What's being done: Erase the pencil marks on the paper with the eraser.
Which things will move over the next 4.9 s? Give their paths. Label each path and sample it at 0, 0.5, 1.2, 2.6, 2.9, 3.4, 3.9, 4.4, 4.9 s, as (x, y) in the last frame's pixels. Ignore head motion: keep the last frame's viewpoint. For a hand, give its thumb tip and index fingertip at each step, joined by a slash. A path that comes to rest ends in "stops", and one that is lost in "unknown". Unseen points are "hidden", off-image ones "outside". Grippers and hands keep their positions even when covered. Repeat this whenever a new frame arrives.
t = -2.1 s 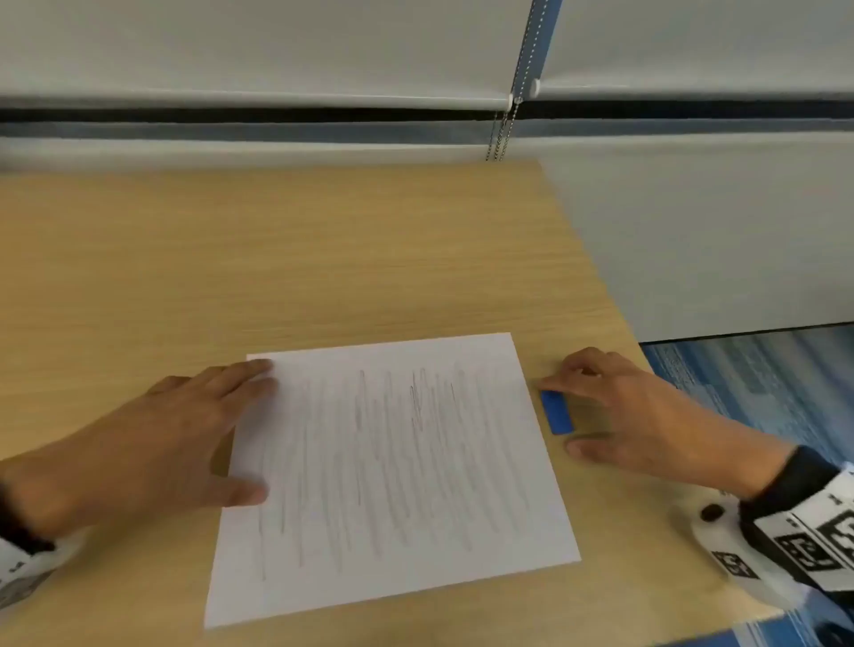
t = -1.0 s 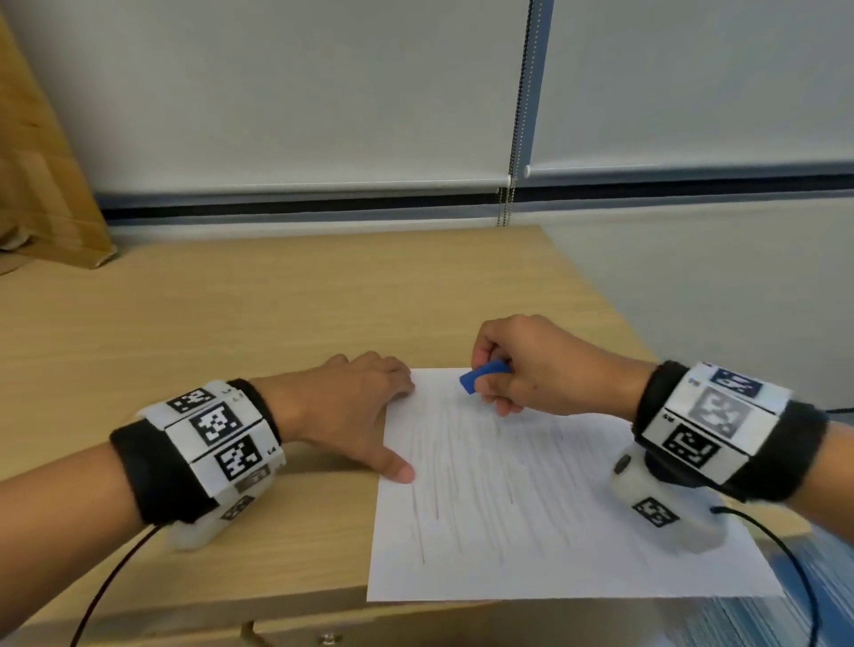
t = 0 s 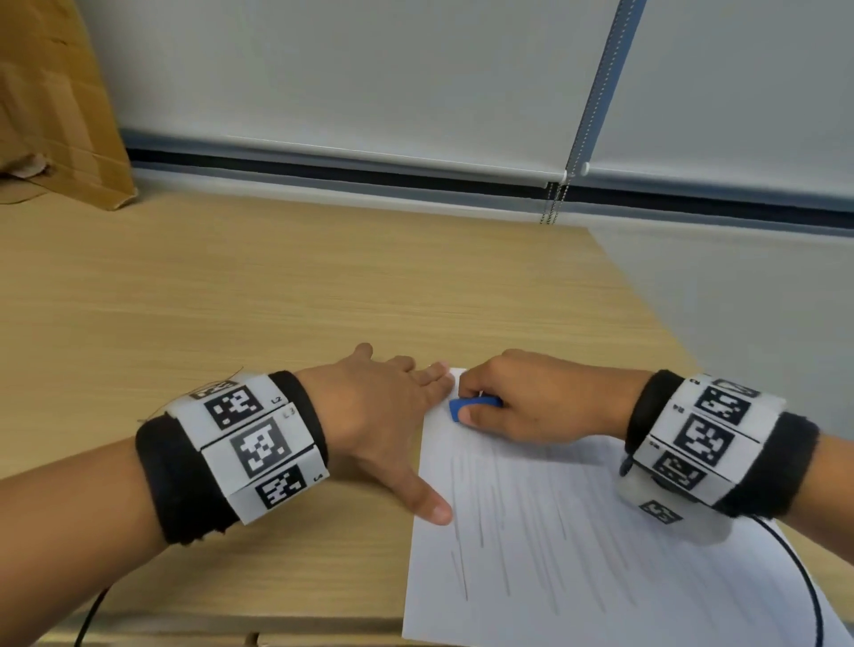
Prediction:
blue eraser: (468, 407) (476, 394) (476, 388) (454, 360) (452, 406) (451, 416) (455, 437) (465, 389) (461, 429)
left hand: (445, 517)/(457, 372) (445, 517)/(455, 371) (445, 500)/(445, 360) (428, 504)/(442, 356) stops
right hand: (455, 413)/(487, 424) (461, 397)/(502, 408) (464, 391)/(506, 401) (444, 363)/(478, 371) (443, 408)/(482, 414) (440, 418)/(481, 426) (444, 439)/(484, 445) (451, 392)/(490, 401) (455, 432)/(499, 435)

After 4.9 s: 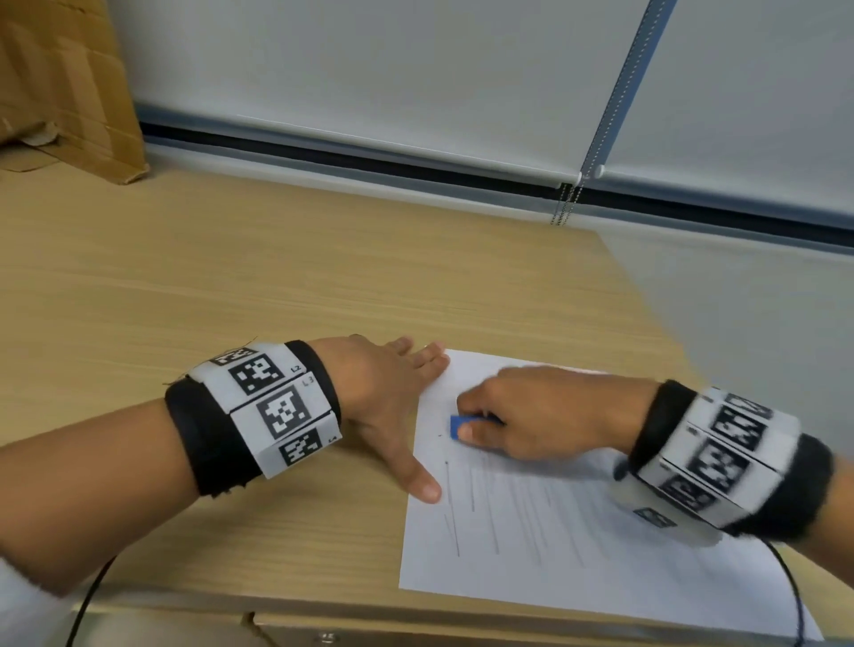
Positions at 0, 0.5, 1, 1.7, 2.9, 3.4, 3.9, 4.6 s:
blue eraser: (464, 426) (464, 432) (472, 389) (459, 420) (453, 448) (462, 541) (474, 489) (446, 468)
left hand: (429, 500)/(445, 354) (428, 500)/(445, 354) (428, 500)/(444, 354) (426, 503)/(445, 354) (429, 503)/(444, 353) (428, 503)/(444, 353) (428, 498)/(438, 356) (418, 550)/(440, 374)
right hand: (458, 427)/(501, 434) (455, 434)/(498, 439) (460, 392)/(498, 402) (451, 419)/(493, 426) (442, 448)/(476, 455) (456, 536)/(488, 533) (456, 493)/(503, 497) (432, 473)/(468, 476)

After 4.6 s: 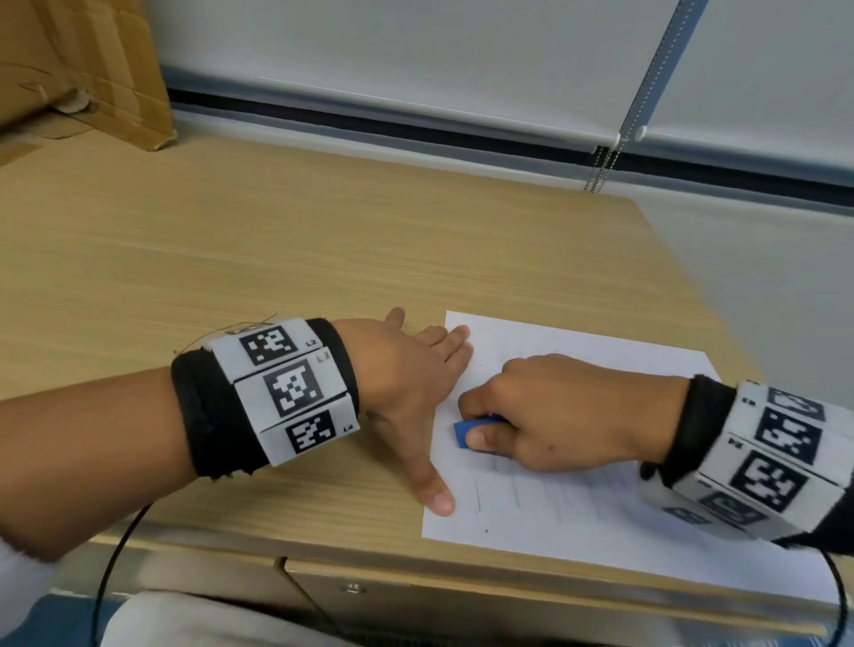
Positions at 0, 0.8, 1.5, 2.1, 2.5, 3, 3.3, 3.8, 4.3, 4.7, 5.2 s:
blue eraser: (474, 431) (490, 497) (477, 420) (481, 415) (492, 497) (488, 475) (492, 499) (489, 375) (494, 326) (510, 331) (513, 343)
left hand: (444, 508)/(468, 341) (444, 508)/(466, 339) (445, 507)/(467, 337) (444, 510)/(468, 337) (445, 511)/(466, 338) (446, 509)/(465, 337) (444, 510)/(466, 337) (443, 510)/(466, 338) (446, 510)/(468, 336) (444, 511)/(472, 338) (473, 475)/(473, 343)
right hand: (459, 435)/(495, 439) (478, 499)/(511, 499) (466, 425)/(507, 427) (469, 419)/(513, 424) (478, 492)/(526, 490) (474, 478)/(514, 479) (480, 501)/(520, 498) (477, 376)/(524, 383) (484, 323)/(523, 336) (500, 332)/(539, 343) (507, 344)/(544, 358)

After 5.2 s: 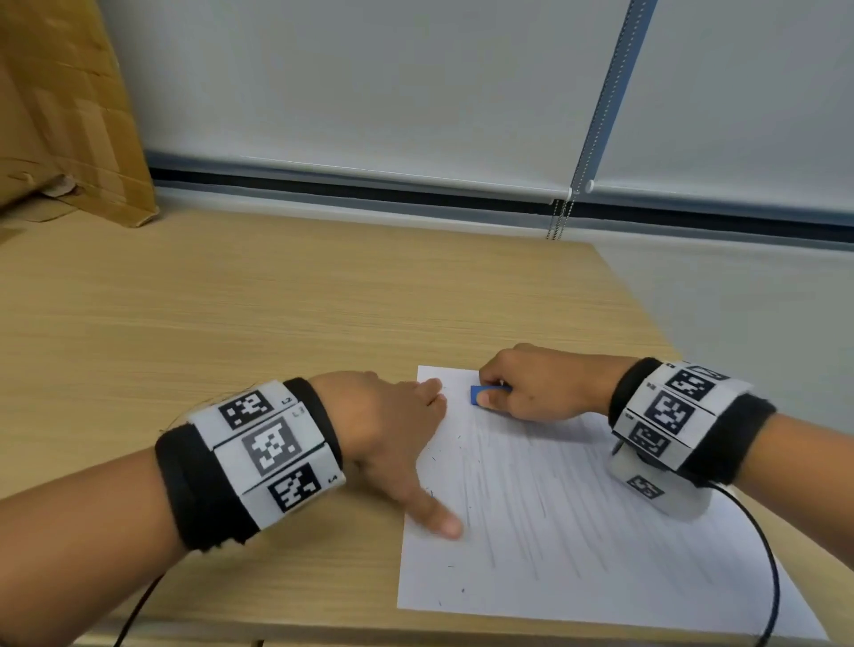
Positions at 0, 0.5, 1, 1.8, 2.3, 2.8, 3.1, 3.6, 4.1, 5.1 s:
blue eraser: (483, 394) (478, 395) (483, 382) (478, 411) (475, 391) (473, 442) (474, 456) (473, 425) (472, 498) (476, 500)
left hand: (447, 534)/(445, 396) (428, 521)/(454, 385) (451, 498)/(463, 384) (448, 512)/(464, 381) (447, 515)/(459, 379) (446, 516)/(459, 380) (445, 516)/(458, 380) (444, 523)/(457, 380) stops
right hand: (477, 395)/(513, 406) (472, 393)/(510, 400) (476, 380)/(512, 392) (468, 405)/(510, 411) (468, 392)/(505, 403) (466, 439)/(510, 440) (467, 454)/(511, 453) (467, 427)/(507, 432) (464, 496)/(500, 494) (465, 501)/(509, 495)

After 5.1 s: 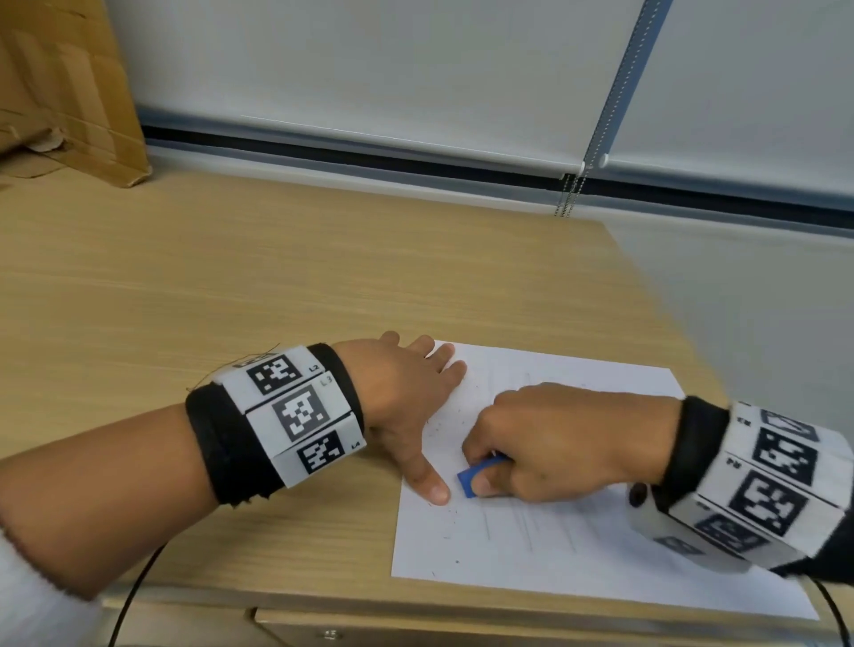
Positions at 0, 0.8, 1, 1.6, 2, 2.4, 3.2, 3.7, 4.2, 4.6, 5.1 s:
blue eraser: (476, 476) (478, 439) (487, 477) (500, 479) (497, 505) (498, 486) (481, 413) (477, 414) (489, 449) (494, 464) (485, 404)
right hand: (465, 478)/(509, 473) (468, 443)/(515, 446) (478, 475)/(523, 472) (495, 483)/(535, 483) (488, 504)/(529, 500) (492, 482)/(536, 478) (477, 414)/(519, 414) (472, 415)/(516, 416) (483, 451)/(524, 447) (488, 463)/(529, 453) (475, 403)/(518, 408)

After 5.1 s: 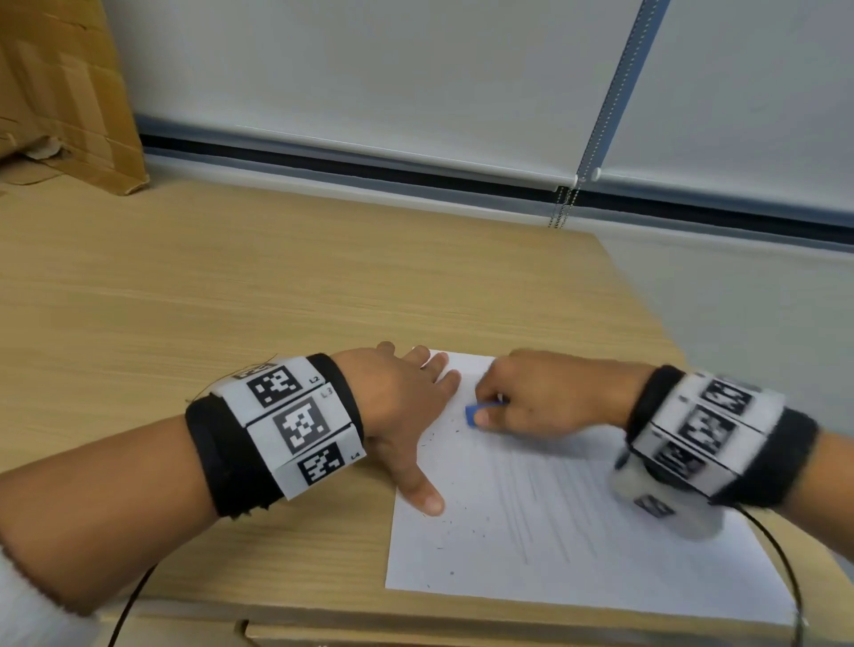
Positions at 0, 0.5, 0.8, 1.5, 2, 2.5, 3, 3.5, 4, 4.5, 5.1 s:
blue eraser: (479, 414) (477, 391) (473, 386) (477, 389) (488, 406) (480, 390) (490, 411) (484, 381) (493, 402) (484, 375) (499, 441)
left hand: (436, 506)/(457, 366) (436, 506)/(458, 364) (437, 506)/(458, 364) (434, 508)/(456, 365) (434, 509)/(458, 366) (434, 509)/(459, 365) (434, 510)/(463, 367) (433, 508)/(470, 368) (432, 509)/(467, 368) (433, 510)/(467, 367) (429, 511)/(475, 372)
right hand: (469, 412)/(512, 418) (468, 392)/(509, 402) (462, 389)/(503, 396) (469, 392)/(510, 395) (484, 407)/(524, 407) (476, 393)/(514, 397) (487, 414)/(527, 410) (477, 385)/(514, 394) (490, 404)/(527, 406) (480, 375)/(514, 386) (497, 440)/(536, 436)

